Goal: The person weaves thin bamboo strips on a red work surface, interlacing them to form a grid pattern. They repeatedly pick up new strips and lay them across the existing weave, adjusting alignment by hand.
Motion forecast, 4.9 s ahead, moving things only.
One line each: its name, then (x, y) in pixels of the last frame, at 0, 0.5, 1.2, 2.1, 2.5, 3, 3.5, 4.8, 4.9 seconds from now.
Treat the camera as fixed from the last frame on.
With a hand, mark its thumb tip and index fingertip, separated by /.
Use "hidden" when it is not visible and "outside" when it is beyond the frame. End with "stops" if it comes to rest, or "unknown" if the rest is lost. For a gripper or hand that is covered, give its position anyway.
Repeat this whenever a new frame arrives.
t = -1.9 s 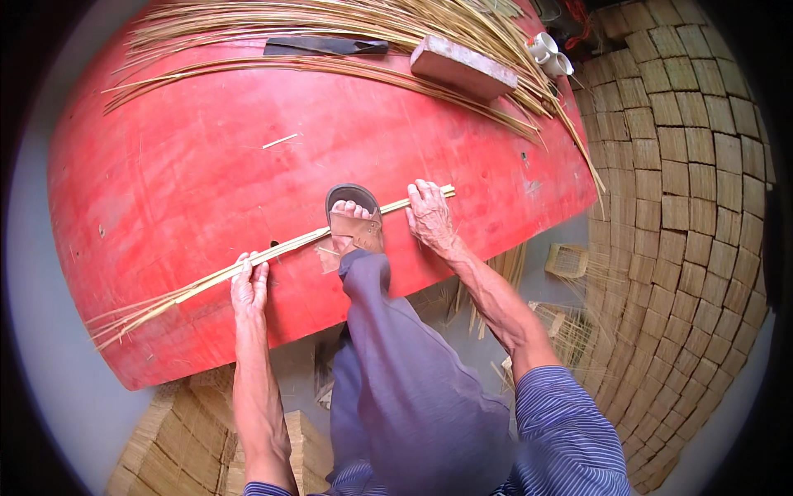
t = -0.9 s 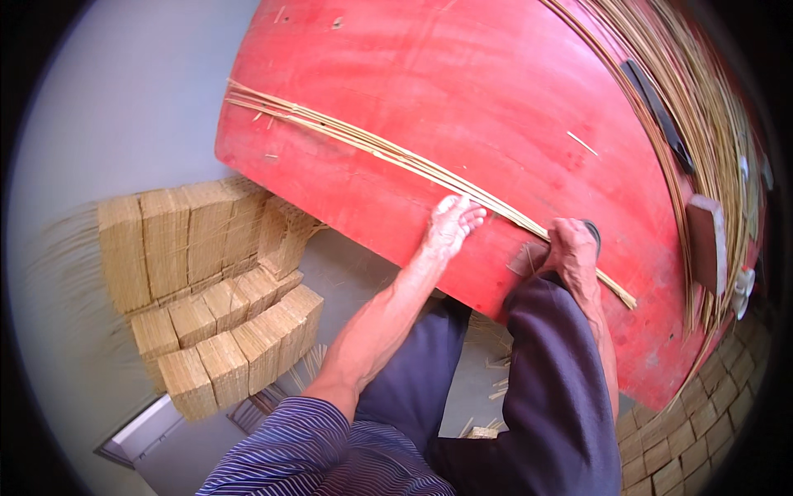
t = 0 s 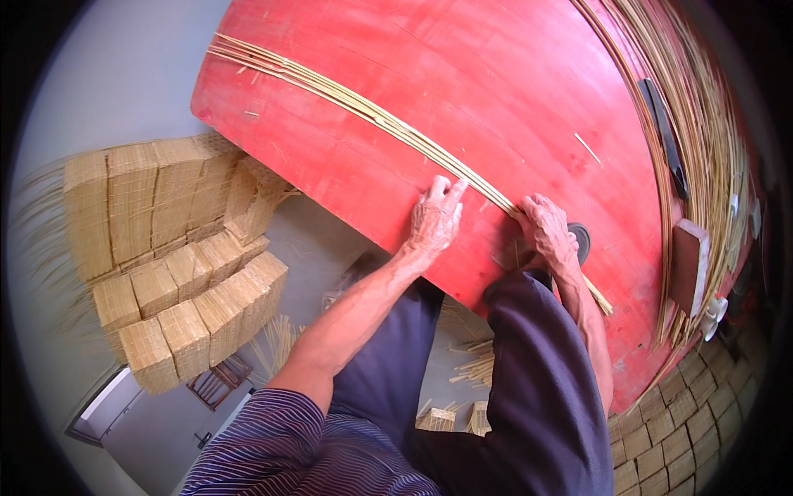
bundle of thin bamboo strips: (440, 159) (425, 144) (417, 137) (415, 139) (414, 134) (414, 139) (428, 141) (435, 145) (433, 145)

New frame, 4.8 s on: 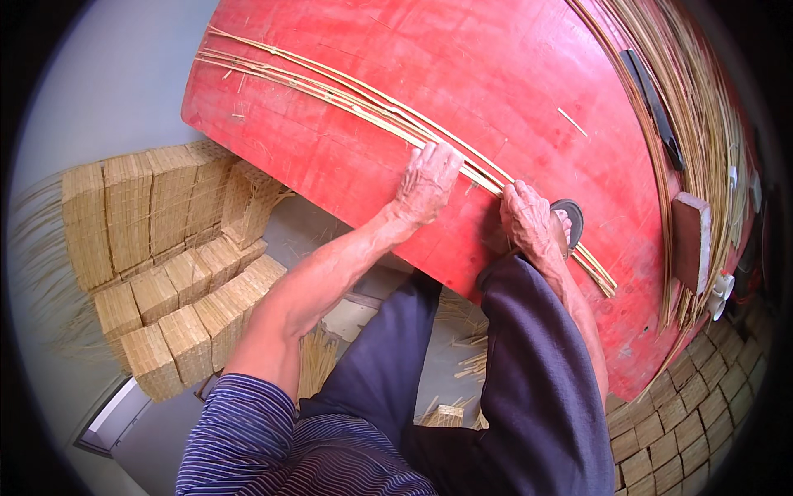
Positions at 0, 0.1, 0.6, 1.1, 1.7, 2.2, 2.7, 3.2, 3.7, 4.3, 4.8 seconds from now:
bundle of thin bamboo strips: (415, 130) (414, 131) (400, 124) (402, 124) (447, 153) (461, 166) (423, 149) (411, 141) (416, 139) (425, 145) (418, 141)
left hand: (451, 178)/(456, 165) (449, 191)/(455, 174) (449, 192)/(456, 172) (454, 187)/(453, 181) (448, 183)/(445, 178) (446, 184)/(445, 179) (438, 184)/(431, 170) (418, 168)/(420, 168) (430, 160)/(435, 165) (444, 160)/(456, 159) (440, 150)/(453, 149)
right hand: (508, 202)/(513, 202) (508, 201)/(512, 199) (508, 199)/(512, 197) (512, 204)/(511, 198) (498, 210)/(499, 193) (487, 207)/(494, 198) (499, 209)/(500, 202) (493, 209)/(494, 195) (501, 199)/(501, 197) (538, 170)/(538, 162) (521, 184)/(528, 175)

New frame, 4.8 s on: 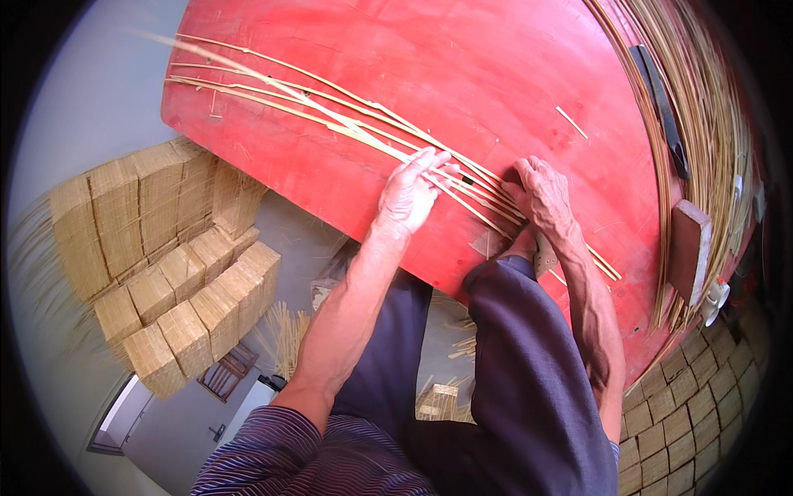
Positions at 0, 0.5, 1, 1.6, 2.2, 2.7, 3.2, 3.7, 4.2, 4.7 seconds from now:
bundle of thin bamboo strips: (403, 140) (410, 143) (406, 143) (400, 146) (395, 141) (391, 130) (393, 131) (384, 140) (370, 134) (373, 136)
left hand: (426, 152)/(440, 149) (428, 153)/(439, 144) (433, 151)/(439, 134) (424, 156)/(435, 136) (411, 130)/(428, 128) (416, 127)/(428, 127) (418, 126)/(429, 127) (401, 135)/(412, 129) (314, 128)/(359, 103) (311, 130)/(362, 101)
right hand: (514, 185)/(521, 176) (513, 175)/(521, 174) (518, 175)/(524, 173) (531, 172)/(532, 164) (585, 242)/(573, 253) (579, 233)/(573, 254) (580, 235)/(575, 257) (607, 212)/(609, 220) (648, 127)/(652, 126) (659, 130)/(662, 133)

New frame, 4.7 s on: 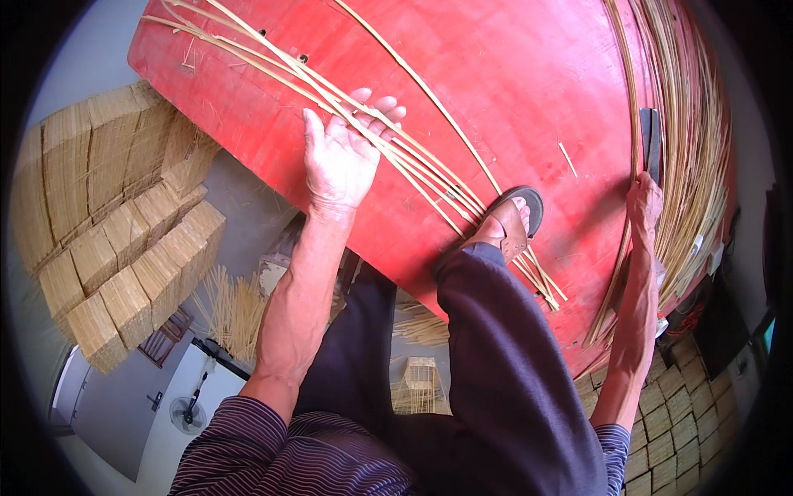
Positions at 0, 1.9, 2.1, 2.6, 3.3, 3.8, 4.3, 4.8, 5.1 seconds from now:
bundle of thin bamboo strips: (365, 128) (343, 108) (331, 106) (380, 131) stops
single thin bamboo strip: (634, 176) (460, 138) (452, 139) (475, 136) (494, 124) (517, 120) (507, 127) (476, 142) (457, 155)
left hand: (301, 110)/(367, 89) (363, 117)/(384, 88) (364, 117)/(386, 93) (339, 164)/(352, 157) (349, 215)/(362, 211) (350, 220)/(363, 216) (352, 225)/(367, 224) (386, 217)/(384, 213) (392, 217)/(390, 200)
right hand: (638, 178)/(639, 181) (479, 153)/(469, 143) (475, 155)/(469, 146) (515, 116)/(518, 112) (619, 85)/(630, 84) (598, 58)/(616, 51) (595, 61)/(614, 54) (578, 63)/(589, 45) (490, 139)/(488, 134)

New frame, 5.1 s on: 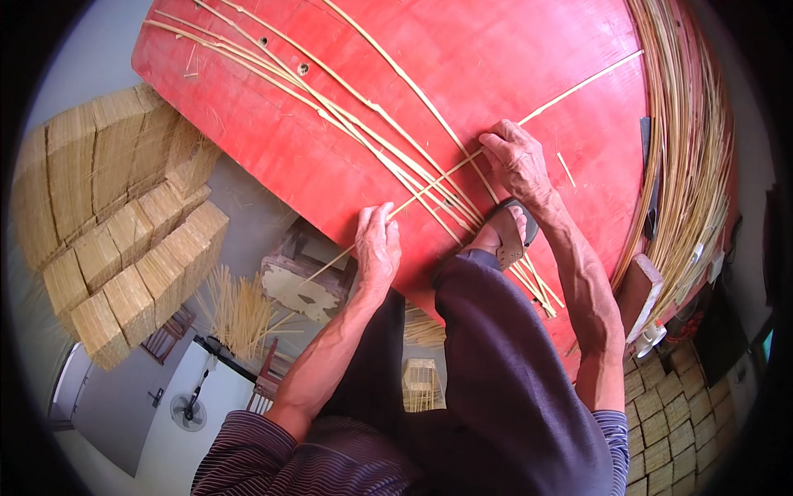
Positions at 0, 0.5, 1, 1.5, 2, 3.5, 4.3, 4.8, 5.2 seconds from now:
bundle of thin bamboo strips: (378, 139) (378, 139) (381, 150) (386, 156) (383, 152) (382, 150) (372, 143) (372, 155) (375, 145)
single thin bamboo strip: (456, 167) (473, 184) (500, 161) stops
left hand: (393, 223)/(391, 206) (415, 242)/(417, 223) (395, 165)/(394, 164) (390, 175)/(375, 172) (386, 164)/(383, 159) (407, 163)/(392, 153) (391, 153)/(385, 136) (340, 124)/(380, 100) (355, 113)/(384, 90)
right hand: (492, 148)/(490, 143) (505, 165)/(505, 159) (430, 181)/(433, 177) (435, 170)/(428, 167) (431, 172)/(430, 174) (433, 173)/(426, 174) (426, 175)/(430, 173) (447, 138)/(450, 127) (435, 144)/(441, 137)

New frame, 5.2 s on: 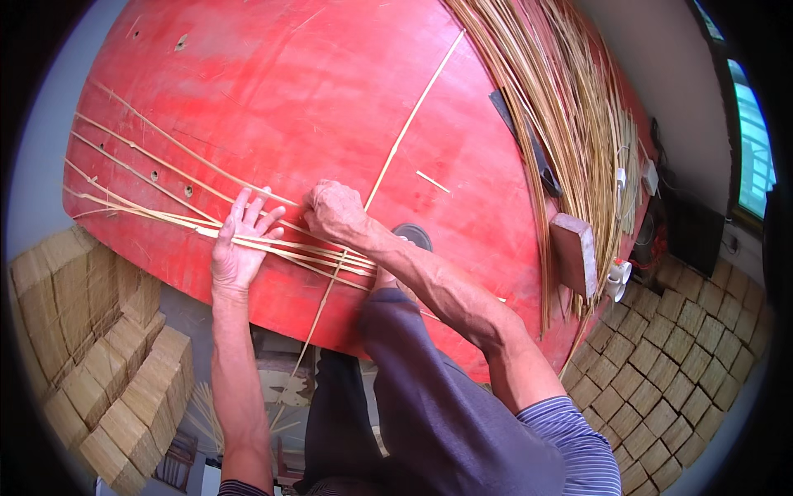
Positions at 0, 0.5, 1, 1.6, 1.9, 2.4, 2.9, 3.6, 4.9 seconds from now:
bundle of thin bamboo strips: (260, 236) (291, 250) (286, 249) (246, 238) (255, 241) (256, 244) (244, 241) (253, 225) (253, 225)
single thin bamboo strip: hidden (533, 172) (534, 144) (387, 133) (404, 125) (397, 125) (283, 219) (320, 176) (303, 215)
single thin bamboo strip: hidden hidden hidden (365, 112) (357, 107) (344, 98) (329, 88) stops
left hand: (228, 218)/(252, 187) (205, 227)/(232, 192) (180, 232)/(225, 192) (190, 234)/(229, 196) (196, 227)/(224, 203) (199, 224)/(225, 202) (207, 232)/(226, 190) (256, 274)/(261, 265) (261, 280)/(271, 275)
right hand: (311, 214)/(314, 206) (530, 176)/(530, 176) (520, 148)/(518, 149) (384, 135)/(392, 137) (392, 126)/(392, 129) (384, 130)/(391, 128) (298, 209)/(294, 206) (350, 114)/(352, 101) (317, 182)/(324, 179)

